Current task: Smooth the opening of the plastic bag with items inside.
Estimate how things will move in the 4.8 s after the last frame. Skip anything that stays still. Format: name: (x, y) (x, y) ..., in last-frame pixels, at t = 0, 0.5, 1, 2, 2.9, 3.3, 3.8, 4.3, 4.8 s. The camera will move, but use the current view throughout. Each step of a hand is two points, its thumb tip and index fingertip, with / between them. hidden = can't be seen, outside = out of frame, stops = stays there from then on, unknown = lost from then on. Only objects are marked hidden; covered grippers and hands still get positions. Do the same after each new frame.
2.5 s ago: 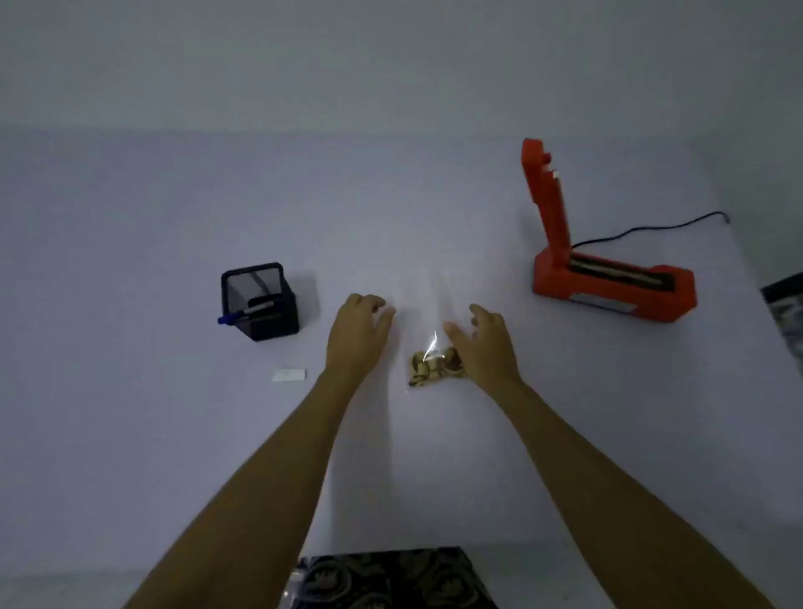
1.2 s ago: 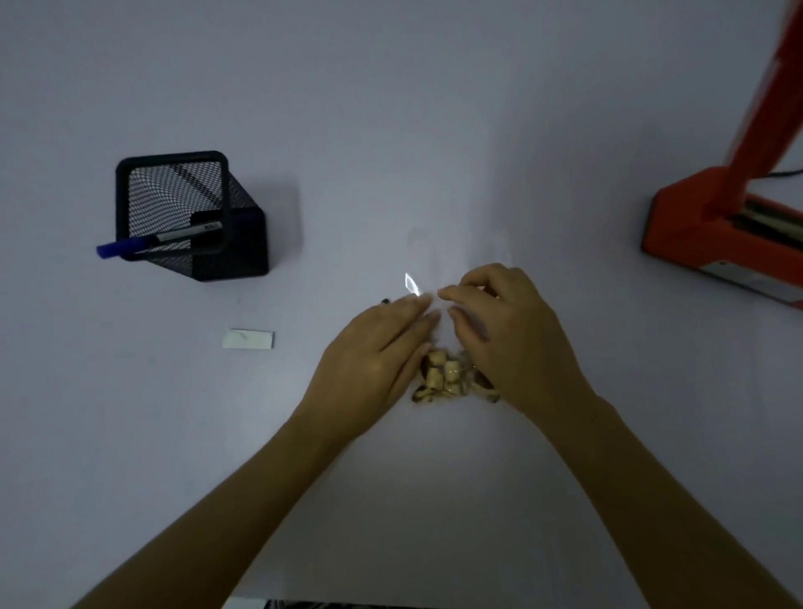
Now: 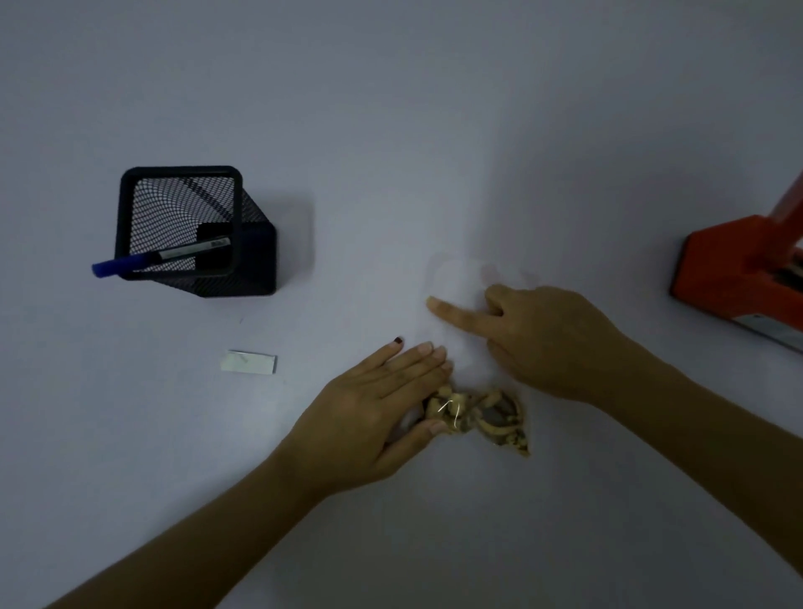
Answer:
clear plastic bag with tan items inside: (477, 374) (465, 386) (474, 366) (484, 363) (493, 390) (485, 374) (483, 367) (477, 355) (479, 354)
left hand: (442, 412)/(444, 358) (449, 413)/(448, 357) (445, 412)/(446, 358) (465, 411)/(476, 365) (471, 422)/(477, 367) (471, 432)/(477, 381) (469, 424)/(471, 371) (468, 422)/(472, 367) (470, 420)/(474, 363)
right hand: (488, 332)/(441, 299) (472, 384)/(452, 324) (502, 346)/(480, 283) (536, 339)/(514, 281) (490, 346)/(462, 300) (481, 269)/(464, 230) (493, 300)/(468, 253) (535, 325)/(511, 275) (527, 365)/(499, 309)

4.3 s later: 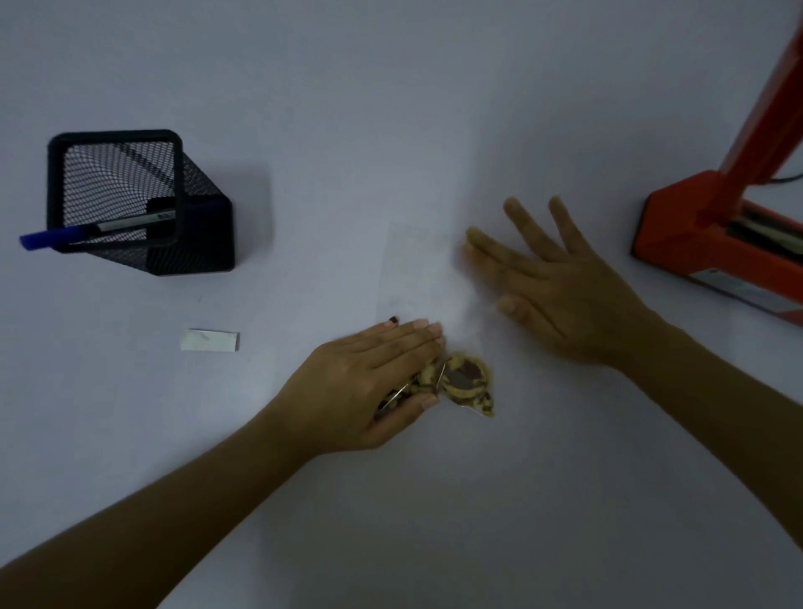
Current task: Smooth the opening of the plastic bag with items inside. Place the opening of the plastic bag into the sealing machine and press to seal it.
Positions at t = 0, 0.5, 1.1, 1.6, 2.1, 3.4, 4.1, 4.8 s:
clear plastic bag with tan items inside: (442, 324) (443, 322) (440, 325) (438, 328) (579, 340) (755, 331) (768, 336) (752, 339)
red heat sealing machine: (734, 234) (734, 234) (734, 234) (734, 234) (734, 234) (734, 234) outside (796, 231)
left hand: (433, 389)/(436, 336) (433, 387)/(438, 332) (430, 389)/(436, 333) (387, 303)/(362, 243) (570, 291)/(577, 301) (710, 275)/(707, 294) outside (774, 279)/(709, 271)
right hand: (496, 290)/(473, 242) (488, 329)/(461, 277) (493, 300)/(504, 313) (478, 329)/(476, 326) (639, 350)/(624, 349) (779, 316)/(761, 310) outside/(778, 320) (793, 320)/(770, 315)

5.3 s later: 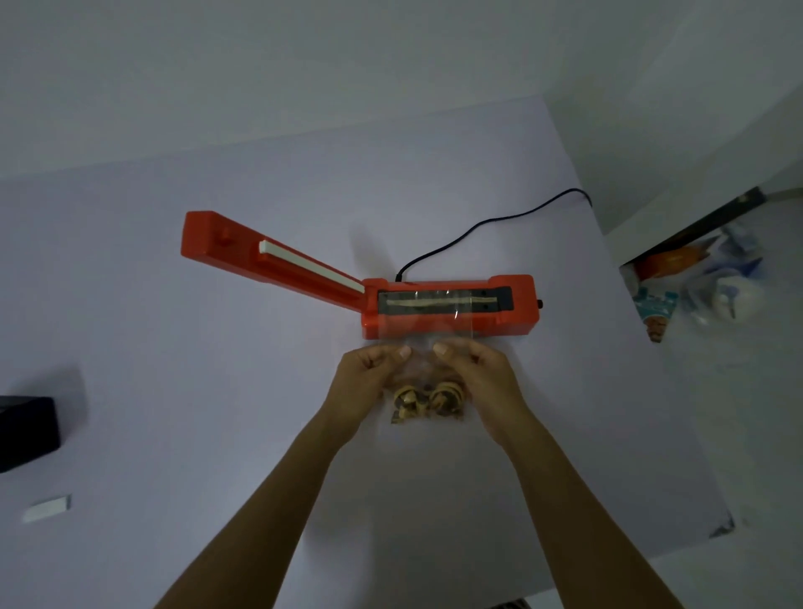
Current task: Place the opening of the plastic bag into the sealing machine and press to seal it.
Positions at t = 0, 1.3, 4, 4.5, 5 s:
red heat sealing machine: (414, 303) (414, 303) (435, 286) (449, 296) (448, 302)
left hand: (406, 351)/(416, 359) (407, 328)/(425, 342) (408, 319)/(423, 340) (407, 322)/(419, 341) (407, 322)/(416, 341)
right hand: (439, 348)/(433, 347) (474, 324)/(462, 338) (484, 233)/(470, 187) (541, 297)/(521, 251) (535, 308)/(518, 269)

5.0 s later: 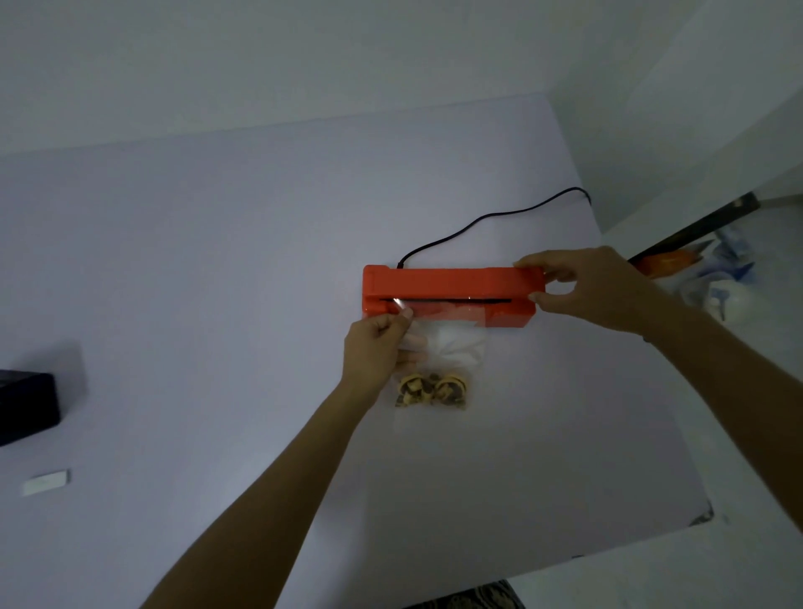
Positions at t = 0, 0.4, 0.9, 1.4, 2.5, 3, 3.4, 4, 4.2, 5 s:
red heat sealing machine: (449, 291) (448, 293) (450, 291) (447, 293) (444, 294) (442, 294) (441, 293) (431, 283) stops
left hand: (409, 310)/(416, 328) (413, 317)/(418, 327) (414, 313)/(418, 324) (413, 313)/(419, 326) (414, 327)/(416, 334) (421, 344)/(422, 349) (421, 347)/(423, 351) (417, 347)/(421, 348) (416, 346)/(420, 348) (413, 338)/(415, 342)
right hand: (533, 300)/(519, 262) (530, 301)/(517, 264) (533, 296)/(522, 257) (520, 306)/(517, 265) (518, 310)/(515, 270) (517, 311)/(515, 270) (519, 308)/(514, 273) (436, 234)/(429, 175) (386, 179)/(380, 103) (452, 351)/(451, 347)

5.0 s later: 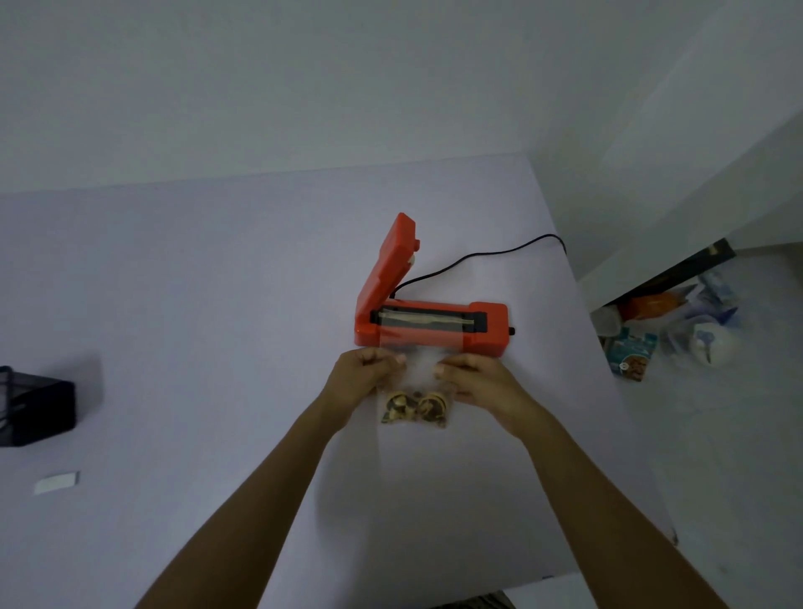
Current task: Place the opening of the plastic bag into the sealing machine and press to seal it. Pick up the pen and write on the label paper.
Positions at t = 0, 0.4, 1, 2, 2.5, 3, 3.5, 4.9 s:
clear plastic bag with tan items inside: (419, 378) (419, 369) (416, 379) (431, 390) (332, 411) (233, 437) (243, 445) (184, 488)
red heat sealing machine: (417, 316) (417, 316) (419, 315) (420, 311) (430, 303) stops
left hand: (400, 359)/(403, 363) (364, 334)/(363, 340) (388, 336)/(372, 299) (385, 339)/(349, 289) (305, 409)/(315, 414) (205, 433)/(202, 448) (225, 439)/(198, 455) outside
right hand: (435, 372)/(435, 369) (442, 347)/(434, 346) (427, 357)/(421, 352) (445, 373)/(438, 366) (338, 392)/(336, 385) (255, 429)/(265, 428) (267, 440)/(286, 442) outside

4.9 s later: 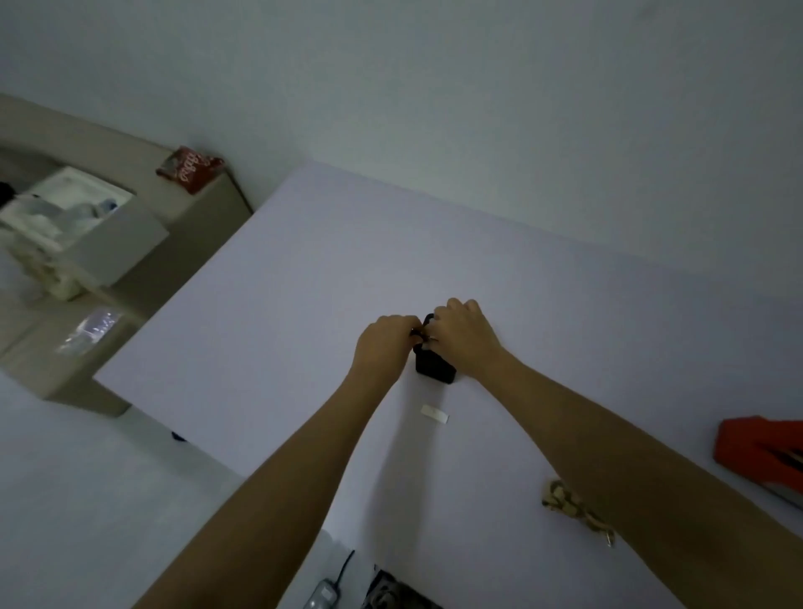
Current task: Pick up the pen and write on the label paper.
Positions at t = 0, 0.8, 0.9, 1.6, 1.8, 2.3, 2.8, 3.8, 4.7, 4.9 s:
blue marker pen: (422, 335) (493, 173) (490, 182) (567, 102) (580, 165) (524, 335) (532, 325) (469, 430) (473, 429) (448, 427)
small blue pen cap: hidden hidden hidden (377, 158) (376, 252) (375, 352) stops
small white label paper: (434, 414) (434, 414) (434, 414) (434, 414) (434, 414) (434, 414) (434, 414) (436, 414) (443, 431) hidden
left hand: (418, 330)/(417, 330) (424, 224)/(422, 213) (425, 225)/(423, 221) (388, 160)/(396, 156) (367, 207)/(362, 208) (383, 355)/(381, 350) (388, 357)/(387, 357) (431, 408)/(427, 408) (429, 453)/(438, 441) (431, 458)/(436, 441)
right hand: (422, 336)/(436, 337) (445, 153)/(464, 187) (450, 163)/(469, 194) (519, 68)/(544, 121) (540, 124)/(521, 139) (501, 312)/(498, 313) (501, 304)/(504, 305) (443, 411)/(443, 406) (447, 427)/(453, 426) (450, 423)/(450, 421)

